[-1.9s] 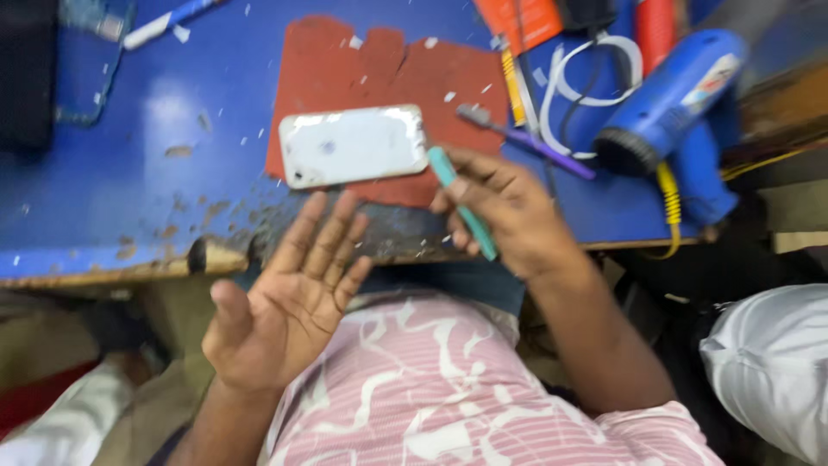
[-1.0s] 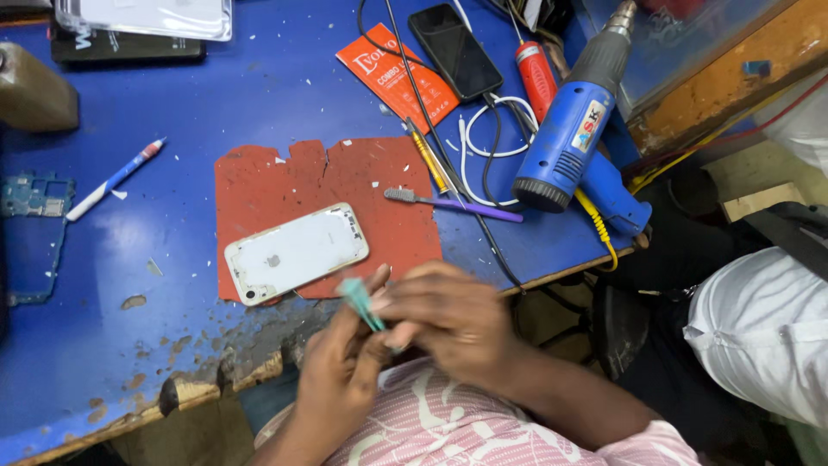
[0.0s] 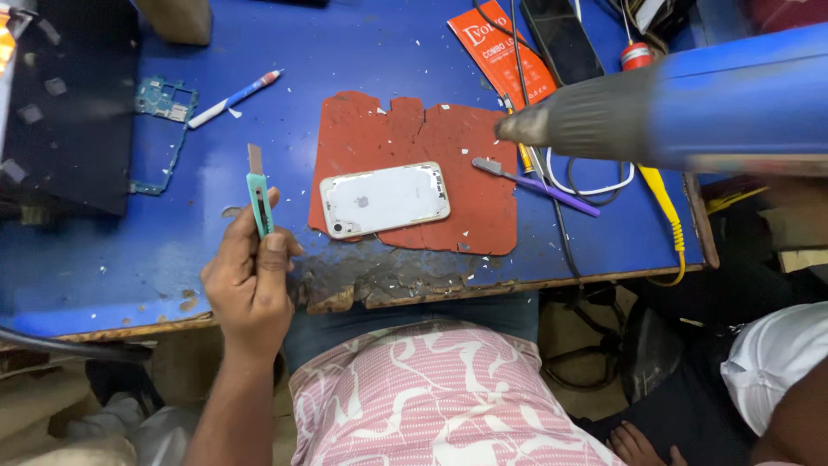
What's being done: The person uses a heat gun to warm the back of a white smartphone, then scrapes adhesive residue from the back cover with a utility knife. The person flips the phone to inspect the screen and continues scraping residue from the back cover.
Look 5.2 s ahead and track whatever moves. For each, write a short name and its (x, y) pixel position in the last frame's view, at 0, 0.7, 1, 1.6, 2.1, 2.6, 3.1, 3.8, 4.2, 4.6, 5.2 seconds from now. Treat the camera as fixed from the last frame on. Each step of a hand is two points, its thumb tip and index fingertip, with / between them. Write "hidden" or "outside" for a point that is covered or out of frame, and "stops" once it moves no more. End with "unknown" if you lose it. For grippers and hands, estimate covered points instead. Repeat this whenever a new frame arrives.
blue heat gun: (627, 123) (560, 97) (547, 102) (552, 95) (549, 83) (522, 99) (547, 102) (557, 95) (532, 116) (563, 100) (546, 103)

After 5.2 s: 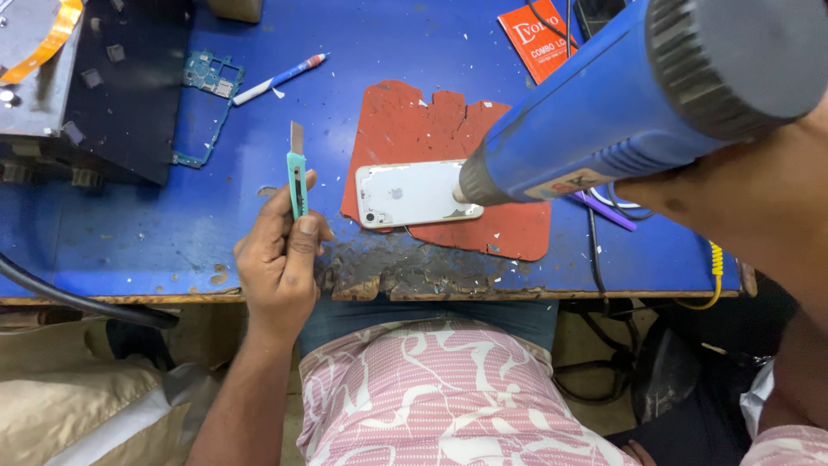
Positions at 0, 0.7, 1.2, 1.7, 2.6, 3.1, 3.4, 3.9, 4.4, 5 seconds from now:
teal utility knife: (298, 185) (297, 185) (295, 185) (335, 203) (545, 188) (524, 180) (521, 174) (517, 178) (523, 182) (526, 179)
blue heat gun: (602, 110) (611, 119) (654, 114) (821, 155) (699, 145) stops
left hand: (312, 212)/(308, 178) (311, 211)/(306, 176) (310, 214)/(304, 179) (350, 229)/(354, 205) (469, 210)/(451, 182) (466, 186)/(445, 100) (465, 177)/(445, 94) (465, 177)/(442, 94) (470, 182)/(442, 88) (469, 179)/(449, 89)
right hand: (578, 186)/(597, 90) (592, 187)/(610, 89) (617, 149)/(642, 44) (768, 234)/outside (542, 201)/(542, 166) (492, 198)/(482, 173) (488, 192)/(480, 165) (483, 198)/(476, 164) (487, 196)/(480, 167) (488, 198)/(484, 169)

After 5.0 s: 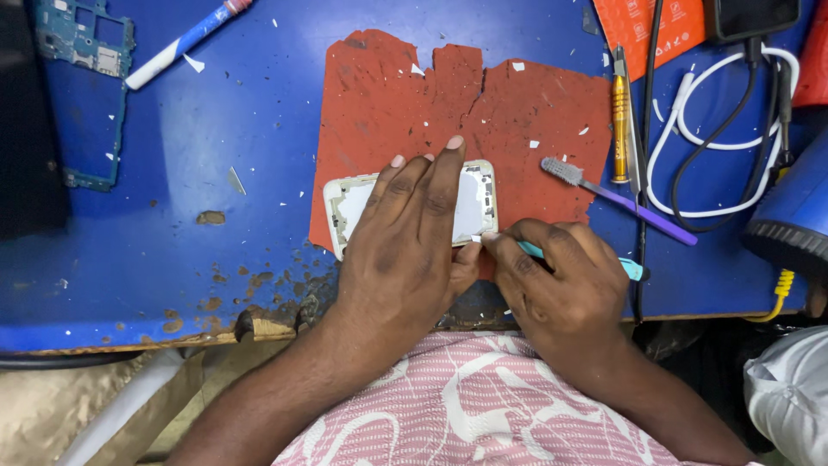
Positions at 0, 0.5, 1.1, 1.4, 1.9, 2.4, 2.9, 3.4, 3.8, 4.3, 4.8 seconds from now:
teal utility knife: (550, 254) (559, 260) (556, 252) (554, 250) (561, 254) (559, 260) (555, 260) (557, 267) (567, 269) (546, 267) (552, 274)
left hand: (473, 246)/(449, 143) (480, 248)/(452, 144) (473, 248)/(454, 145) (472, 243)/(455, 142) (476, 249)/(453, 149) (477, 256)/(456, 154) (474, 250)/(457, 150) (475, 251)/(459, 157) (476, 265)/(459, 167) (471, 252)/(454, 156) (475, 253)/(452, 160)
right hand: (497, 264)/(494, 237) (496, 267)/(494, 242) (499, 264)/(497, 240) (492, 257)/(496, 237) (488, 261)/(493, 237) (507, 269)/(500, 245) (495, 267)/(497, 243) (491, 268)/(494, 244) (513, 270)/(502, 248) (493, 271)/(491, 246) (487, 274)/(486, 246)

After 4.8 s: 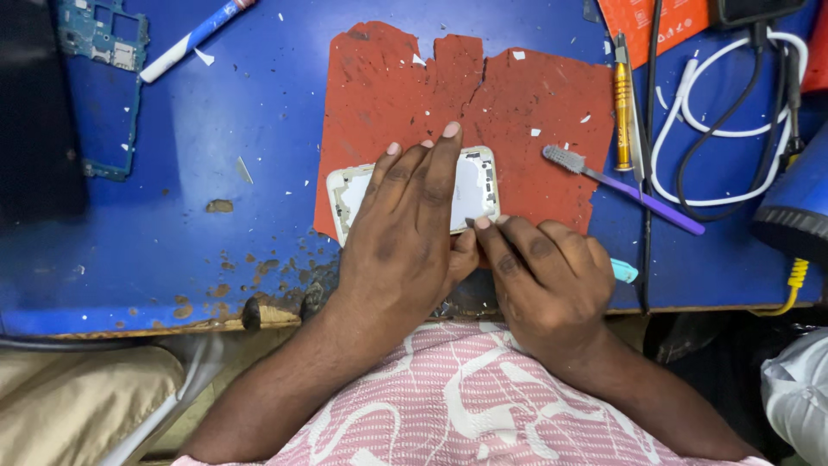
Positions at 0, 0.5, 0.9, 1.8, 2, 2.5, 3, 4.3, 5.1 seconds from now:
teal utility knife: (549, 247) (548, 254) (541, 252) (540, 255) (542, 248) (538, 236) (543, 227) (541, 244) (536, 240)
left hand: (472, 229)/(444, 128) (462, 238)/(452, 141) (459, 236)/(447, 134) (456, 250)/(438, 153) (458, 251)/(437, 153) (459, 237)/(442, 139) (462, 235)/(439, 137) (461, 256)/(441, 154) (458, 238)/(441, 143)
right hand: (485, 250)/(483, 220) (498, 260)/(489, 234) (482, 253)/(482, 226) (491, 259)/(482, 234) (489, 259)/(479, 235) (478, 249)/(478, 227) (488, 253)/(479, 226) (490, 257)/(481, 235) (472, 252)/(473, 227)

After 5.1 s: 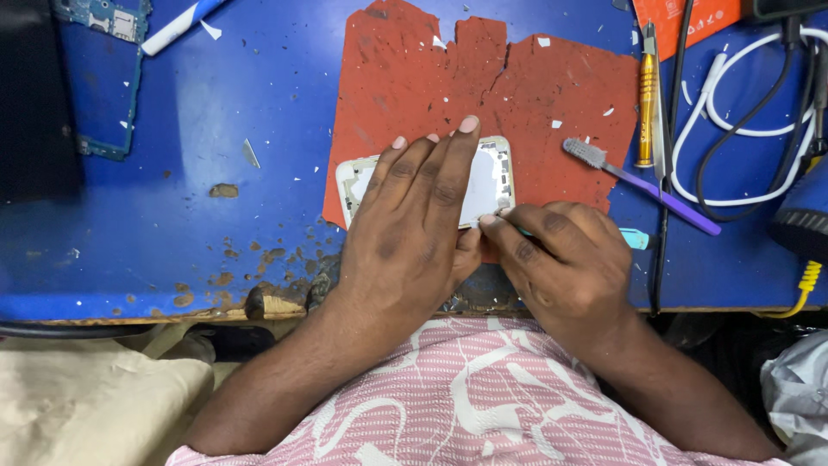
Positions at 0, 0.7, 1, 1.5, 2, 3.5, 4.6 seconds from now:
teal utility knife: (554, 232) (555, 238) (557, 243) (562, 251) (570, 254) (547, 226) (545, 220)
white smartphone: (424, 186) (428, 191) (429, 193) (433, 201) (434, 201) (426, 187) (423, 180)
left hand: (472, 227)/(463, 126) (471, 228)/(461, 130) (473, 229)/(460, 128) (480, 237)/(463, 133) (475, 241)/(463, 139) (463, 241)/(448, 133) (466, 223)/(444, 122)
right hand: (485, 242)/(489, 216) (489, 242)/(489, 219) (488, 244)/(493, 221) (490, 253)/(500, 229) (503, 259)/(506, 236) (485, 247)/(480, 218) (486, 232)/(485, 207)

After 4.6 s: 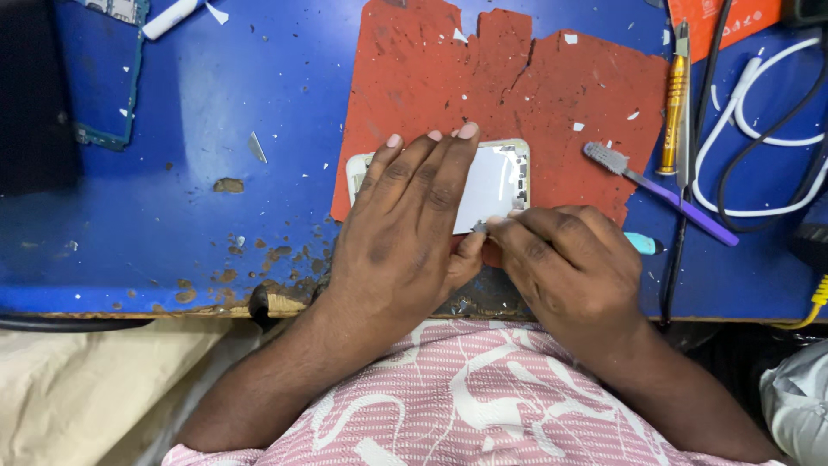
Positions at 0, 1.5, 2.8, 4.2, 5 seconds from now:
teal utility knife: (561, 236) (559, 241) (557, 242) (431, 330) (424, 354)
white smartphone: (437, 190) (436, 188) (437, 188) (425, 204) (425, 204)
left hand: (479, 233)/(464, 133) (472, 234)/(462, 133) (477, 234)/(466, 132) (382, 294)/(380, 290) (379, 321)/(381, 321)
right hand: (499, 243)/(500, 219) (489, 246)/(490, 221) (504, 247)/(501, 221) (813, 390)/(738, 332) (782, 410)/(747, 364)

